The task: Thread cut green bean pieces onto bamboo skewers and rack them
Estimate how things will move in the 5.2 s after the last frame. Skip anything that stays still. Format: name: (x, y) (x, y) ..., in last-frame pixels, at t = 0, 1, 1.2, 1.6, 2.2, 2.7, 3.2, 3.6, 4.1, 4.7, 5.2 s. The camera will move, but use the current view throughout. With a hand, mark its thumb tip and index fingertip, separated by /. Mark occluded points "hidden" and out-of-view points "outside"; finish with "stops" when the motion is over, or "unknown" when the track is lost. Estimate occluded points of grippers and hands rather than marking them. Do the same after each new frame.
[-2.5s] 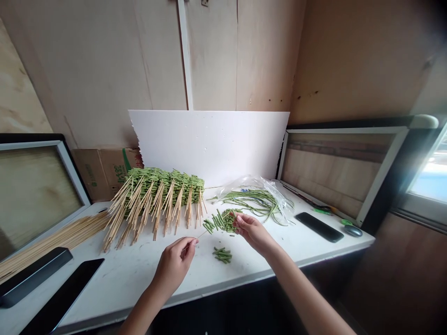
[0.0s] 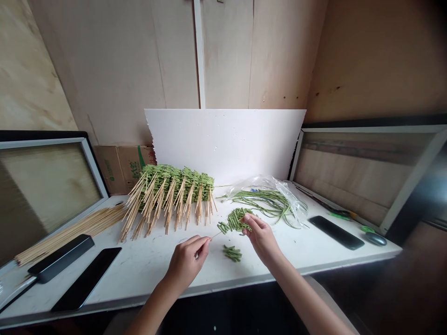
cut green bean piece: hidden hidden hidden hidden hidden hidden hidden (232, 247) (241, 221) (244, 215) (244, 218)
left hand: (207, 242)/(209, 252) (209, 245)/(213, 243) (207, 244)/(212, 241) (207, 245)/(213, 246) (208, 248)/(214, 251) (210, 247)/(216, 248) (204, 239)/(209, 240) (202, 238)/(207, 239) (204, 239)/(209, 242) (207, 241)/(212, 246) (207, 243)/(212, 247)
right hand: (246, 217)/(242, 217) (248, 216)/(246, 217) (247, 217)/(245, 217) (247, 219)/(245, 221) (244, 220)/(242, 222) (242, 222)/(241, 224) (233, 229)/(228, 229) (230, 245)/(231, 248) (244, 219)/(240, 218) stops

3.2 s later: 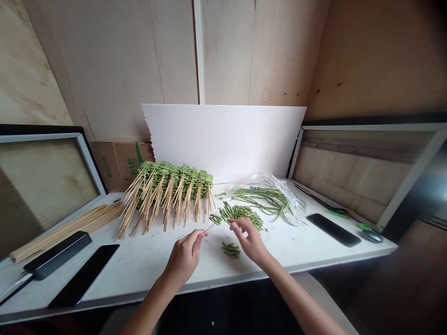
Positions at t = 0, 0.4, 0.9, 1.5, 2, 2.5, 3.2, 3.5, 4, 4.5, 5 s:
cut green bean piece: hidden (230, 244) (240, 218) (243, 212) (243, 215) (239, 215) hidden hidden hidden hidden hidden
cut green bean piece: hidden hidden hidden hidden hidden hidden hidden hidden (236, 244) (244, 213) (245, 212)
right hand: (231, 226)/(227, 226) (228, 242)/(230, 244) (243, 216)/(239, 215) (247, 213)/(243, 212) (244, 215)/(242, 213) (242, 216)/(239, 215) (238, 222)/(234, 222) (236, 241)/(233, 241) (237, 241)/(235, 245) (248, 214)/(244, 213) (248, 213)/(244, 209)

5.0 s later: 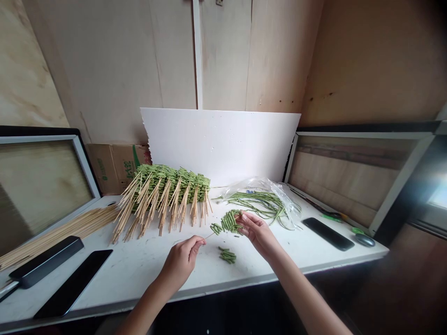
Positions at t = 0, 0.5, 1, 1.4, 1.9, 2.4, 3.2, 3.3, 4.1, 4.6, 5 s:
cut green bean piece: hidden hidden hidden hidden hidden hidden hidden (224, 251) (234, 228) (241, 215) (240, 218)
right hand: (244, 217)/(240, 213) (242, 218)/(239, 215) (241, 219)/(239, 218) (239, 220)/(238, 219) (237, 222)/(236, 219) (237, 222)/(235, 218) (229, 244)/(226, 246) (226, 250)/(225, 251) (233, 226)/(232, 227) (245, 216)/(242, 218) (242, 218)/(240, 219)

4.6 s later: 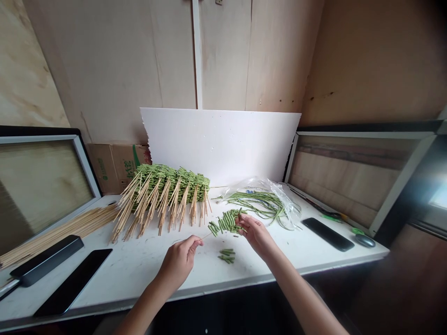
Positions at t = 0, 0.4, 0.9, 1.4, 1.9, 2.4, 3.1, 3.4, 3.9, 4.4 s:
left hand: (198, 241)/(203, 247) (198, 242)/(203, 247) (198, 242)/(203, 248) (198, 244)/(205, 247) (197, 245)/(205, 248) (195, 246)/(204, 249) (195, 244)/(197, 247) (197, 251)/(199, 256) (195, 250)/(198, 255) (191, 249)/(197, 254)
right hand: (244, 216)/(240, 218) (241, 218)/(238, 218) (240, 219)/(238, 220) (240, 220)/(239, 223) (237, 221)/(238, 225) (235, 223)/(235, 227) (240, 216)/(238, 216) (244, 213)/(241, 215) (240, 217)/(239, 214) (239, 217)/(238, 215)

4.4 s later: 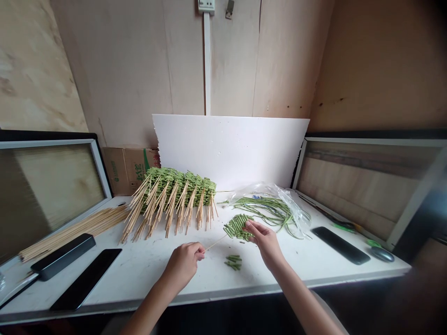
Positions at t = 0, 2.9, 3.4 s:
right hand: (247, 223)/(245, 221) (262, 251)/(255, 240) (263, 256)/(265, 260)

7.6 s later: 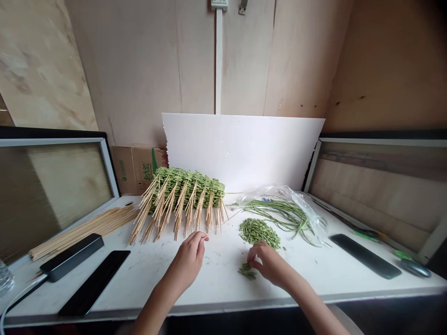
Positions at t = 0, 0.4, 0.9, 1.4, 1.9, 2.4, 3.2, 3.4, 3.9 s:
bare bamboo skewer: (222, 224) (222, 225) (218, 248) (226, 259) stops
cut green bean piece: (249, 266) (248, 249) (257, 245) (255, 244) stops
left hand: (203, 239)/(210, 242) (202, 239)/(206, 244) (198, 268)/(200, 276) (203, 274)/(204, 283) (203, 276)/(206, 282) (204, 276)/(208, 283) (204, 276)/(208, 281) (203, 276)/(208, 281) (202, 274)/(204, 271)
right hand: (252, 263)/(249, 265) (249, 250)/(246, 252) (257, 241)/(253, 241) (258, 243)/(255, 241) (256, 244)/(251, 245) stops

